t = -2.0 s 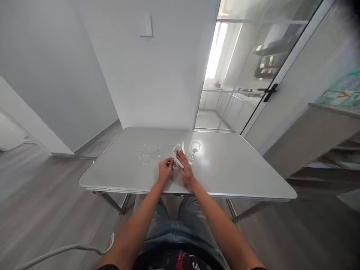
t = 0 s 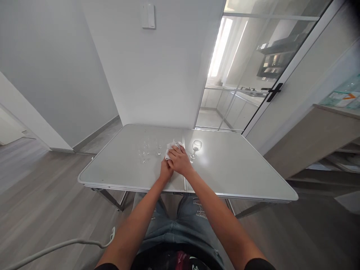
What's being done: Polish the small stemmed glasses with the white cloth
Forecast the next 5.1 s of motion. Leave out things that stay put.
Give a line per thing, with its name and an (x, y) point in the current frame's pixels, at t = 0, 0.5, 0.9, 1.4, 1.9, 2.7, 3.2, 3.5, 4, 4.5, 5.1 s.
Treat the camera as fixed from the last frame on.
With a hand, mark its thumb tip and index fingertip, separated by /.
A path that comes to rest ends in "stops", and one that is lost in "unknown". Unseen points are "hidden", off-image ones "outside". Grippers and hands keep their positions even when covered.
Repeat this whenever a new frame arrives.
white cloth: (172, 149) (177, 148) (183, 149) (180, 155) (179, 149) (170, 154) (178, 148) (182, 147) (175, 157) (179, 154) (184, 154)
right hand: (170, 159)/(166, 155) (181, 144)/(180, 148) (192, 148)/(185, 149) (180, 160)/(178, 155) (181, 147)/(179, 150) (171, 162)/(166, 159) (179, 146)/(181, 151) (188, 144)/(185, 145) (176, 156)/(177, 155) (178, 157)/(180, 153) (183, 156)/(183, 154)

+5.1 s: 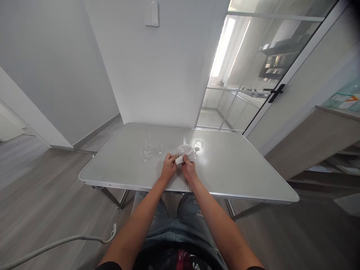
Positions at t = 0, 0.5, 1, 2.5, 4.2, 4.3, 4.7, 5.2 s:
left hand: (175, 161)/(180, 156) (182, 162)/(181, 159) (182, 161)/(180, 157) (174, 158)/(174, 154) (176, 159)/(177, 155) (175, 159)/(177, 155) (175, 158)/(176, 156) (171, 155)/(173, 155)

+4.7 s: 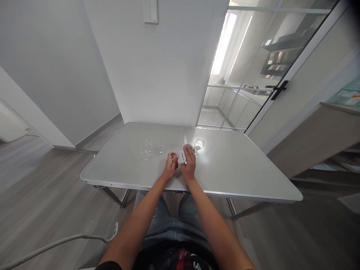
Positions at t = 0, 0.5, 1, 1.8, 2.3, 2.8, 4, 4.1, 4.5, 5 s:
left hand: (176, 157)/(176, 155) (171, 154)/(173, 154) (173, 155)/(175, 156) (174, 155)/(178, 161) (182, 160)/(180, 154) (174, 156)/(177, 161) (174, 156)/(175, 155) (175, 156)/(176, 155) (173, 155)/(178, 160) (178, 157)/(176, 155)

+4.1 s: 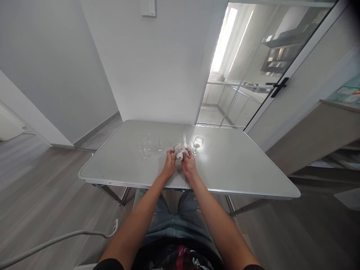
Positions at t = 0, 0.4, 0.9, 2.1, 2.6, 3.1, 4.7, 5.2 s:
small clear stemmed glass: (177, 151) (177, 152) (177, 153) (175, 156) (174, 156) (176, 154) (172, 155) (171, 156)
right hand: (183, 153)/(186, 149) (180, 155)/(184, 149) (181, 153)/(182, 151) (176, 159)/(175, 155) (179, 159)/(176, 153) (180, 153)/(176, 149) (180, 156)/(179, 151) (182, 151)/(181, 149)

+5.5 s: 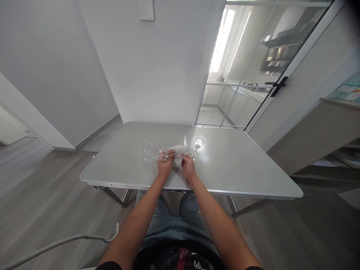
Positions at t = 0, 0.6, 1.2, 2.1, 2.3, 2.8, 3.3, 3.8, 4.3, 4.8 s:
white cloth: (179, 153) (178, 155) (178, 160) (179, 158) (179, 156) (180, 157) (177, 161) (181, 170) (178, 170) (199, 164)
small clear stemmed glass: (170, 155) (168, 155) (169, 156) (171, 156) (172, 156) (171, 155) (170, 155) (175, 154) (181, 156) (207, 152)
left hand: (175, 154)/(175, 154) (172, 153)/(173, 152) (172, 153)/(173, 152) (175, 154)/(175, 154) (176, 155)/(177, 154) (175, 154)/(176, 154) (172, 153)/(173, 153) (174, 154)/(177, 157) (179, 157)/(182, 157) (177, 156)/(180, 155)
right hand: (181, 155)/(180, 153) (181, 155)/(180, 156) (180, 158)/(180, 161) (184, 156)/(183, 160) (182, 155)/(180, 157) (184, 156)/(182, 158) (180, 160)/(180, 163) (184, 156)/(180, 155) (179, 157)/(177, 153) (203, 154)/(203, 151)

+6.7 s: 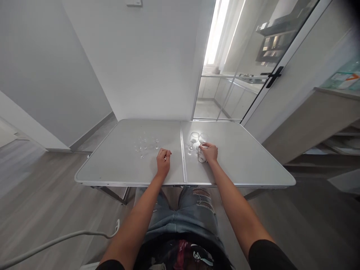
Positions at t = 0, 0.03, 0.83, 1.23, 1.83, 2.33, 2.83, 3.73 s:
white cloth: (201, 155) (202, 156) (211, 152) (192, 158) (185, 152) (185, 154) (177, 141) (181, 154)
small clear stemmed glass: (139, 151) (139, 151) (138, 150) (156, 147) (166, 146) (168, 147) (174, 147) (179, 155)
left hand: (169, 152)/(172, 155) (167, 152)/(170, 155) (141, 153)/(140, 153) (157, 152)/(157, 150) (166, 152)/(167, 150) (167, 152)/(168, 151) (172, 155)/(174, 153) (178, 160)/(176, 157)
right hand: (200, 146)/(202, 145) (199, 147)/(202, 144) (219, 152)/(217, 150) (200, 152)/(196, 153) (195, 142)/(195, 143) (188, 147)/(190, 146) (185, 151)/(184, 150) (186, 148)/(183, 145)

